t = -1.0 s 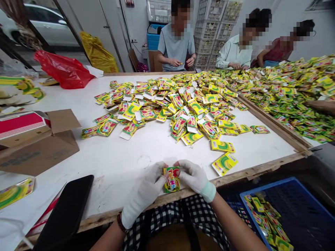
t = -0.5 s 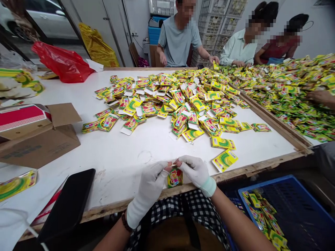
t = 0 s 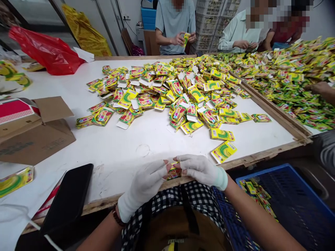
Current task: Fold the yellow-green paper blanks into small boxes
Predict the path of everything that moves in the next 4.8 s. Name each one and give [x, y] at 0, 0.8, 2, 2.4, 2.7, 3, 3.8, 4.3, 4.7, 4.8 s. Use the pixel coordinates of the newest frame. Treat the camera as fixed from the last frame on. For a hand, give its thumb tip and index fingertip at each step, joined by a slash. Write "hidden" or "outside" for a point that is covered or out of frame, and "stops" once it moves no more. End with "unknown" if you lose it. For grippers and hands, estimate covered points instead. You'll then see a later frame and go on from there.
yellow-green paper box: [192, 126] [193, 127] [161, 161] [163, 169] [166, 176] [172, 173] [170, 169] [202, 164] hidden hidden
left hand: [163, 175]/[173, 167] [188, 133]/[187, 134] [158, 164]/[156, 155] unknown
right hand: [184, 172]/[175, 168] [199, 148]/[196, 141] unknown

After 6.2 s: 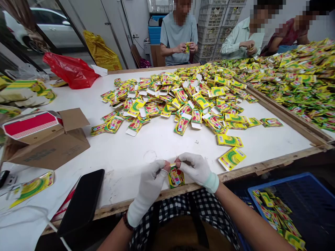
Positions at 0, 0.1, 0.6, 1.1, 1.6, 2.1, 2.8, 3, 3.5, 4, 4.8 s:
yellow-green paper box: [135, 126] [135, 126] [135, 126] [136, 126] [171, 165] [172, 171] [174, 174] [175, 175] [175, 175] [176, 175] hidden
yellow-green paper box: hidden hidden hidden hidden [209, 158] [209, 158] [209, 158] [209, 158] [209, 158] [209, 158] [199, 158]
left hand: [168, 168]/[170, 166] [169, 166]/[169, 165] [168, 182]/[175, 176] [141, 131]/[132, 123] [158, 165]/[167, 155] [166, 170]/[163, 158] [169, 167]/[168, 160] [168, 165]/[170, 168] [169, 164]/[171, 167] [166, 180]/[173, 170] unknown
right hand: [178, 165]/[177, 165] [179, 165]/[176, 164] [183, 177]/[177, 176] [245, 165]/[224, 166] [173, 162]/[170, 150] [180, 166]/[179, 153] [179, 164]/[175, 155] [178, 164]/[175, 166] [179, 164]/[176, 166] [185, 176]/[177, 168] [205, 158]/[204, 146]

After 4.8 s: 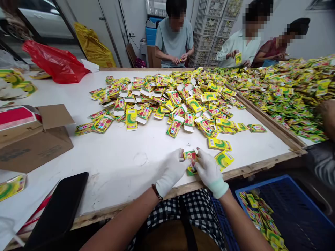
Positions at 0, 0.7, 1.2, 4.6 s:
yellow-green paper box: [191, 162] [170, 178] [173, 178] hidden
pile of yellow-green paper blanks: [194, 106] [194, 106] [194, 106] [175, 123]
right hand: [196, 161]/[196, 150] [175, 172]/[173, 166] [176, 168]/[174, 168] [190, 114]/[188, 109]

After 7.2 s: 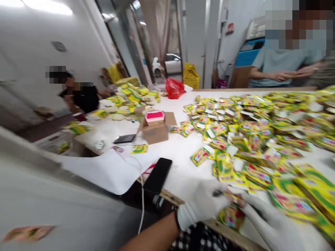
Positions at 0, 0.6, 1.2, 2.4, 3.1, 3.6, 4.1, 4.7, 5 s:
yellow-green paper box: [224, 166] [224, 166] [224, 157] [232, 212] [233, 211] hidden hidden hidden hidden
yellow-green paper box: hidden hidden hidden [223, 169] [223, 169] [224, 167] [237, 189] [232, 206] [232, 205]
left hand: [234, 201]/[236, 201] [226, 204]/[236, 203] [223, 171]/[226, 166] [228, 197]/[226, 185] [223, 206]/[235, 201] [232, 173]/[229, 169] [226, 178]/[226, 194] [230, 193]/[225, 184] [228, 189]/[226, 181]
right hand: [242, 204]/[234, 198] [248, 218]/[236, 202] [272, 209]/[264, 196] unknown

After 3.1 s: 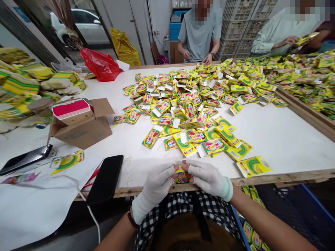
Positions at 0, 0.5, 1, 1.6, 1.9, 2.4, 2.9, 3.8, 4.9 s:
yellow-green paper box: [182, 175] [327, 224] hidden hidden hidden hidden hidden hidden hidden
yellow-green paper box: [171, 144] [171, 143] [181, 157] [181, 171] [180, 171] [181, 171] [183, 170] hidden hidden
yellow-green paper box: [151, 138] [151, 138] [151, 138] [151, 138] [151, 138] [151, 138] [151, 138] [177, 167] [182, 173]
left hand: [173, 177]/[180, 168] [176, 146]/[175, 143] [170, 153]/[174, 165] [177, 164]/[172, 158] [174, 162]/[172, 155] [177, 164]/[178, 162] [173, 166]/[175, 157] [171, 165]/[166, 156] [174, 171]/[178, 170]
right hand: [193, 180]/[183, 168] [250, 149]/[224, 159] [191, 166]/[184, 155] [186, 164]/[183, 160] [185, 162]/[182, 151] [184, 163]/[182, 164] [193, 164]/[188, 160] [184, 164]/[180, 151] [193, 171]/[184, 168]

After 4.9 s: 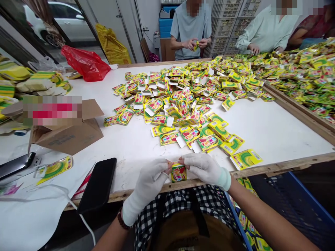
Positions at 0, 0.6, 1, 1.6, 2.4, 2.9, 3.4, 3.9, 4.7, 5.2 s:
yellow-green paper box: [178, 172] [322, 203] hidden hidden hidden hidden hidden hidden hidden hidden
yellow-green paper box: [169, 139] [170, 139] [166, 157] [173, 170] [173, 172] [174, 173] [178, 168] hidden hidden hidden
yellow-green paper box: [163, 130] [163, 130] [163, 130] [163, 130] [163, 130] [163, 130] [163, 130] [167, 139] [174, 171] [175, 171]
left hand: [169, 171]/[174, 168] [171, 148]/[168, 136] [168, 163]/[163, 157] [169, 163]/[165, 158] [166, 158]/[168, 162] [164, 174]/[171, 174] [166, 154]/[168, 151] [165, 145]/[162, 140] [168, 161]/[167, 160] [169, 161]/[169, 160]
right hand: [188, 168]/[179, 166] [254, 148]/[233, 152] [176, 159]/[174, 156] [178, 165]/[175, 156] [176, 158]/[174, 161] [181, 168]/[177, 169] [187, 158]/[184, 154] [184, 158]/[179, 151] [178, 162]/[178, 162] [177, 160]/[174, 163]

